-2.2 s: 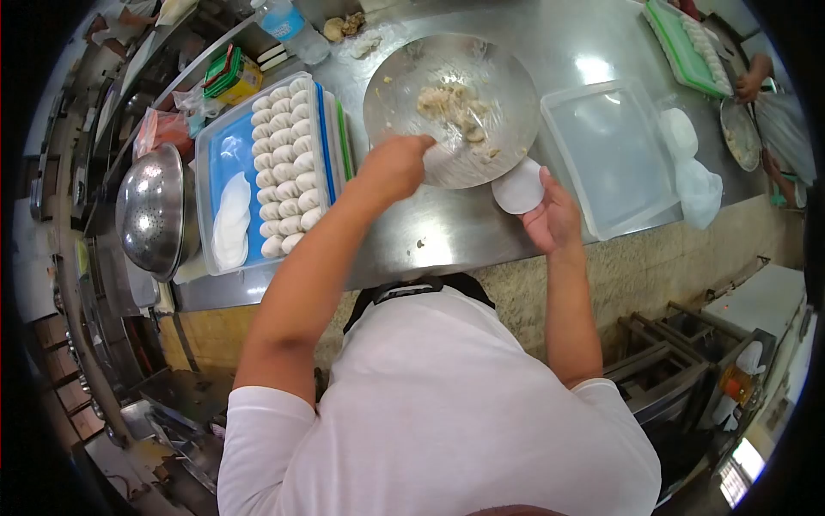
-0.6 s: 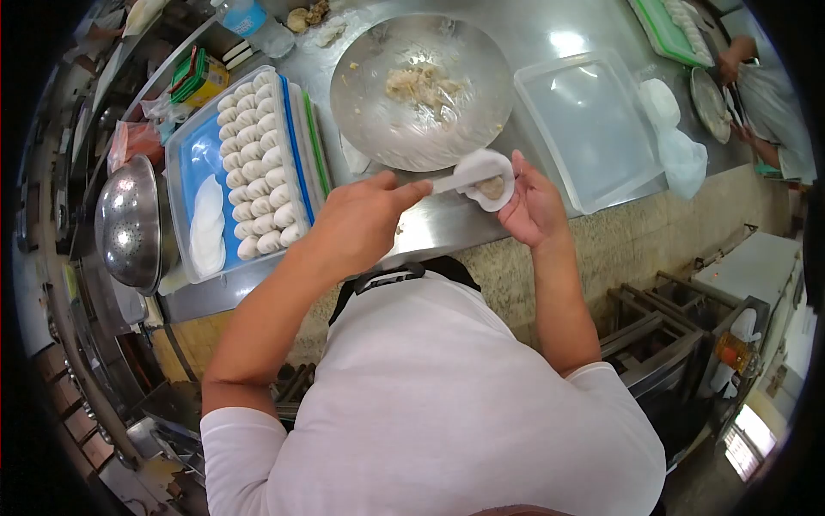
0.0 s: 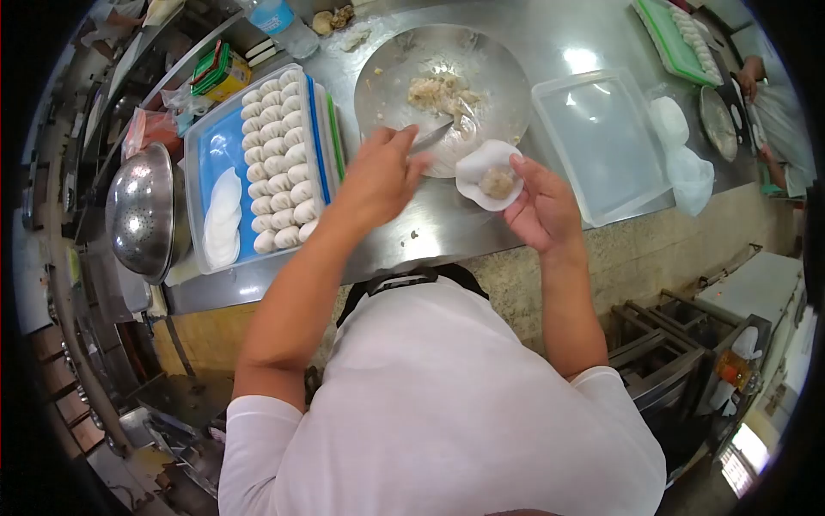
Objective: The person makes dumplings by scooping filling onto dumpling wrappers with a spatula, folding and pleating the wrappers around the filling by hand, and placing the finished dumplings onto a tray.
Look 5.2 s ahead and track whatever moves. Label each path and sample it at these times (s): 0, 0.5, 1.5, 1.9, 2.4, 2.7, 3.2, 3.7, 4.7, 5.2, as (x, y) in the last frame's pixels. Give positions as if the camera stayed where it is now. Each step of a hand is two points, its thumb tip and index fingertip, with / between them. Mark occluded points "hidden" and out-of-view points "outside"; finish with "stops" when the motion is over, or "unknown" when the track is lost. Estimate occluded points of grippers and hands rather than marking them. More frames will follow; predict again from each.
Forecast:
metal spatula: (429, 139) (385, 126) stops
white dumpling wrapper: (490, 175) (391, 177) (196, 297) (188, 301) (197, 298) (201, 294) (203, 281) (199, 278) (211, 285) (230, 275)
left hand: (416, 153)/(414, 129) (354, 207)/(373, 173) (197, 323)/(171, 290) (181, 336)/(163, 298) (195, 328)/(175, 291) (200, 325)/(177, 289) (193, 312)/(181, 278) (191, 301)/(182, 278) (189, 290)/(185, 285) (208, 265)/(229, 264)
right hand: (522, 153)/(493, 147) (417, 206)/(413, 158) (197, 300)/(191, 288) (198, 310)/(180, 305) (202, 304)/(176, 299) (206, 302)/(182, 293) (207, 295)/(184, 289) (191, 297)/(171, 284) (206, 288)/(203, 279) (228, 284)/(215, 275)

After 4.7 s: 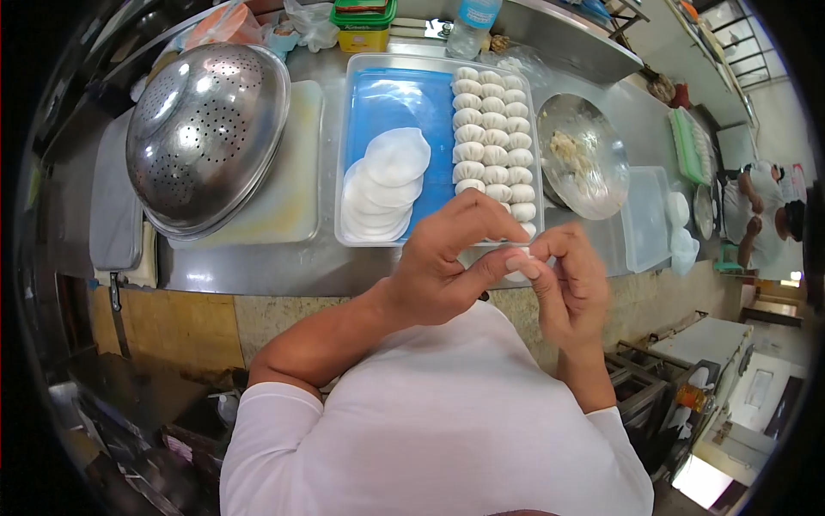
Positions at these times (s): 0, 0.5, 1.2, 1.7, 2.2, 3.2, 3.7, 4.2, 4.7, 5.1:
metal spatula: (554, 164) (554, 164) (554, 164) (554, 164) (554, 164) hidden hidden hidden hidden (585, 186)
white dumpling wrapper: (520, 262) (466, 256) (490, 193) (432, 76) (448, 74) stops
white dumpling wrapper: (397, 155) (397, 155) (397, 155) (397, 155) (397, 155) (397, 155) (381, 176) (460, 120) (583, 233) (592, 247)
left hand: (518, 261)/(520, 253) (463, 235)/(486, 242) (502, 203)/(500, 172) (440, 82)/(437, 63) (449, 79)/(451, 61) (354, 145)/(346, 110) (335, 156)/(328, 128) (431, 121)/(413, 65) (610, 230)/(613, 220) (557, 176)/(560, 165)
right hand: (528, 263)/(531, 251) (493, 266)/(488, 251) (516, 183)/(512, 202) (524, 198)/(513, 196) (522, 210)/(516, 204) (377, 183)/(385, 161) (380, 176)/(384, 166) (486, 105)/(470, 87) (627, 230)/(601, 206) (624, 241)/(610, 232)

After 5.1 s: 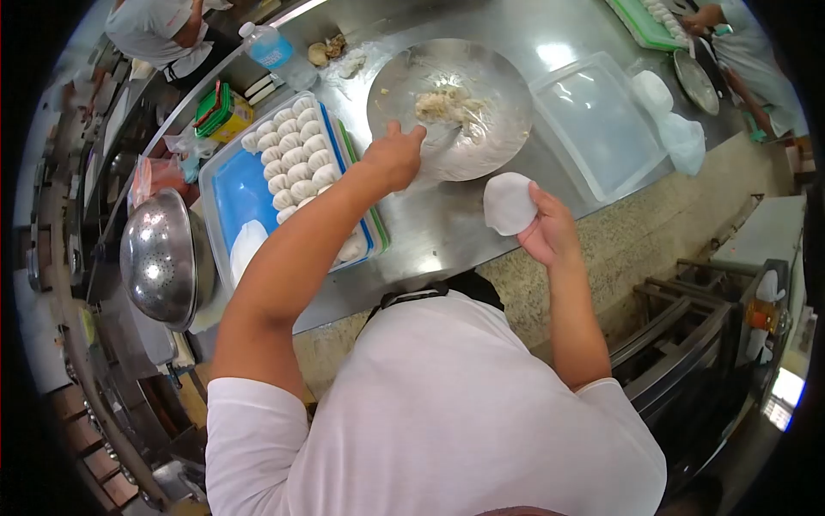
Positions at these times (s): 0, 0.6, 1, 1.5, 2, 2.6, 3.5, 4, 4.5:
metal spatula: (438, 146) (440, 141) (449, 165) (445, 151) (437, 159) (464, 149) (511, 174) (511, 178) (486, 171)
white dumpling wrapper: (509, 203) (521, 194) (514, 181) (513, 180) (513, 179) (516, 174) (534, 162) (525, 167) (521, 163)
left hand: (404, 154)/(411, 137) (409, 147)/(425, 137) (414, 181)/(430, 168) (411, 173)/(427, 160) (405, 179)/(417, 165) (434, 173)/(444, 160) (476, 191)/(494, 177) (471, 199)/(495, 175) (449, 194)/(471, 172)
right hand: (534, 182)/(510, 180) (552, 167)/(529, 169) (545, 151)/(521, 154) (540, 151)/(517, 153) (538, 149)/(514, 150) (542, 145)/(519, 146) (564, 136)/(541, 135) (558, 137)/(533, 138) (557, 135)/(528, 134)

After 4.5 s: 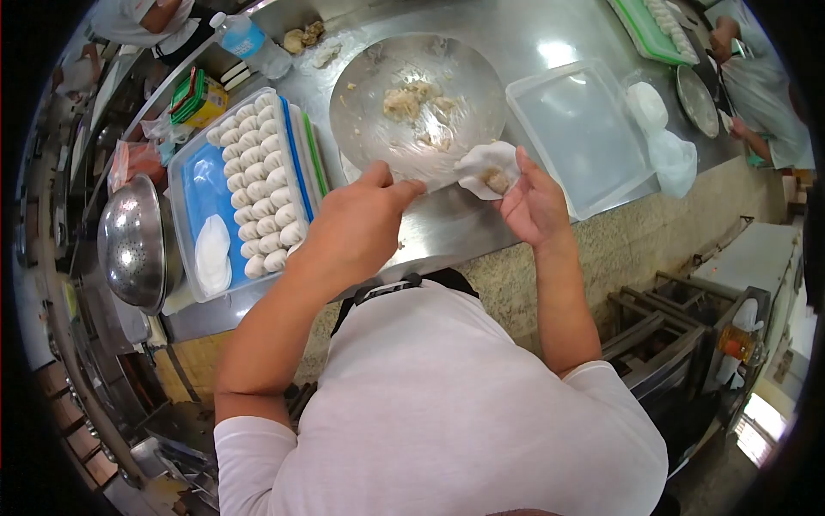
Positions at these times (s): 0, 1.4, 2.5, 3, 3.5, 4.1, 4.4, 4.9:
metal spatula: (441, 183) hidden (347, 163) stops
white dumpling wrapper: (489, 170) (340, 188) (163, 330) (169, 332) (170, 336) (169, 324) (169, 322) (176, 314)
left hand: (392, 211)/(418, 188) (313, 230)/(322, 179) (176, 355)/(150, 320) (180, 355)/(157, 321) (185, 354)/(166, 331) (179, 345)/(163, 321) (173, 343)/(163, 322) (188, 334)/(174, 311)
right hand: (523, 149)/(492, 145) (374, 211)/(355, 168) (190, 346)/(167, 307) (190, 335)/(177, 330) (177, 337)/(168, 333) (183, 332)/(176, 327) (184, 329)/(178, 324) (182, 321)/(179, 314)

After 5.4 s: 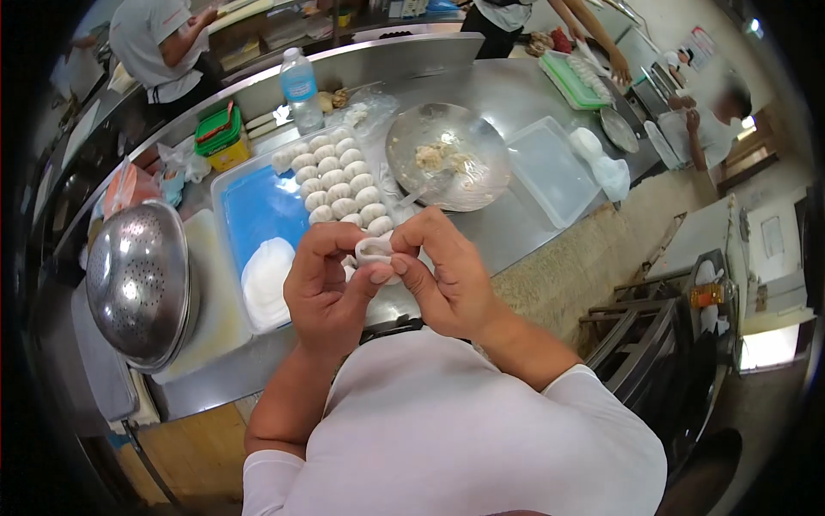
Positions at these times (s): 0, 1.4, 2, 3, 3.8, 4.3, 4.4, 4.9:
white dumpling wrapper: (375, 250) (350, 286) (345, 297) (330, 255) (250, 161) (281, 171) stops
left hand: (390, 271)/(371, 240) (347, 291)/(337, 285) (340, 300)/(330, 297) (333, 271)/(325, 234) (252, 169)/(244, 148) (277, 177)/(276, 161) (281, 176)/(281, 160) (275, 171)/(269, 148)
right hand: (395, 260)/(398, 248) (361, 294)/(363, 285) (356, 306)/(353, 293) (336, 236)/(352, 252) (287, 136)/(293, 159) (299, 161)/(296, 158) (302, 158)/(300, 155) (297, 160)/(292, 123)

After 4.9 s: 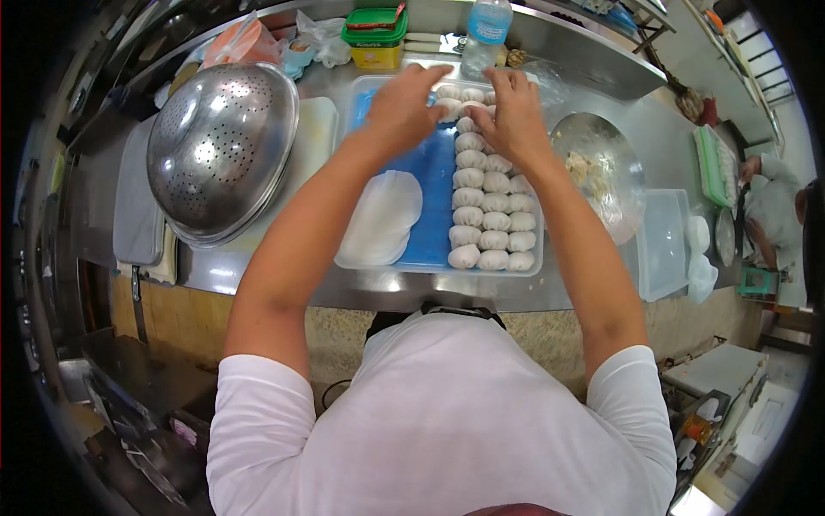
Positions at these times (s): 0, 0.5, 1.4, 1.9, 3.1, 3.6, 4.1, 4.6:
metal spatula: (565, 203) (565, 203) (565, 203) (565, 203) hidden hidden (599, 216) (606, 217)
white dumpling wrapper: (393, 196) (393, 196) (416, 203) (419, 202) (499, 174) (581, 261) (606, 282) (617, 267)
white dumpling wrapper: hidden hidden (408, 219) (410, 219) (402, 198) stops
left hand: (444, 107)/(448, 78) (319, 166)/(314, 148) (403, 212)/(416, 185) (410, 208)/(419, 187) (380, 194)/(382, 165) (613, 280)/(621, 261) (565, 216)/(573, 203) (576, 230)/(580, 213)
right hand: (472, 108)/(485, 67) (383, 175)/(374, 149) (415, 206)/(426, 190) (429, 207)/(433, 193) (531, 165)/(517, 142) (620, 268)/(586, 238) (636, 280)/(624, 270) (644, 263)/(633, 254)

